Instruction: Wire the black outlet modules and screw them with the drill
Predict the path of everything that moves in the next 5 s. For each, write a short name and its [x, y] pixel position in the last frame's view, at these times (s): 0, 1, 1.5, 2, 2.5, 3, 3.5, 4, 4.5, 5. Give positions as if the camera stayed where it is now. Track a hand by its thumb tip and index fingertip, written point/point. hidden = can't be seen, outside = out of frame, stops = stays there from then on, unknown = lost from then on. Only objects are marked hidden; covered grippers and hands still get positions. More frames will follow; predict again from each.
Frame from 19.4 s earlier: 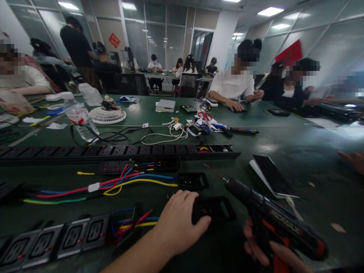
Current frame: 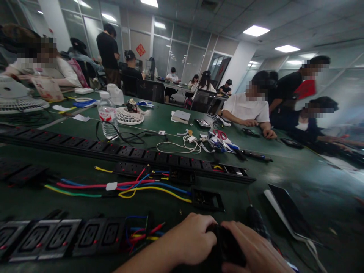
black terminal end module: [226, 245] [230, 237] [248, 242] [256, 264] [242, 254] [230, 238] [226, 237] [224, 239] [223, 242] [222, 244]
left hand: [213, 237]/[222, 235] [217, 224]/[219, 229] [217, 221]/[221, 230] [211, 223]/[212, 229] [190, 216]/[195, 218] [207, 229]/[210, 229] [206, 230]/[206, 233] [208, 236]/[207, 239] [206, 237]/[204, 237] [204, 236]/[205, 234]
right hand: [223, 248]/[224, 222] [232, 253]/[224, 222] [233, 241]/[242, 216] outside/[253, 241] [238, 268]/[235, 230] [233, 255]/[227, 219] [227, 252]/[219, 219] [224, 257]/[215, 221] [227, 259]/[214, 224] [224, 260]/[212, 224]

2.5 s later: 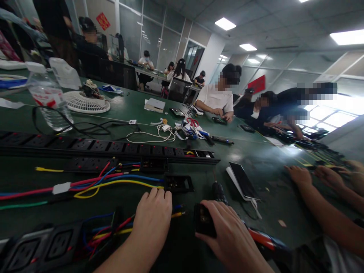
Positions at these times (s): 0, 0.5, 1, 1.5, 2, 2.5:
black terminal end module: [207, 221] [198, 212] [195, 211] [194, 213] [193, 216] [192, 218]
left hand: [162, 201]/[168, 202] [178, 209]/[181, 208] [178, 210]/[178, 212] [179, 215]/[179, 217] [177, 216]/[176, 216] [176, 216]/[177, 213]
right hand: [204, 233]/[201, 204] [201, 224]/[195, 196] [196, 224]/[190, 198] [194, 228]/[186, 200] [196, 229]/[185, 203] [194, 230]/[184, 203]

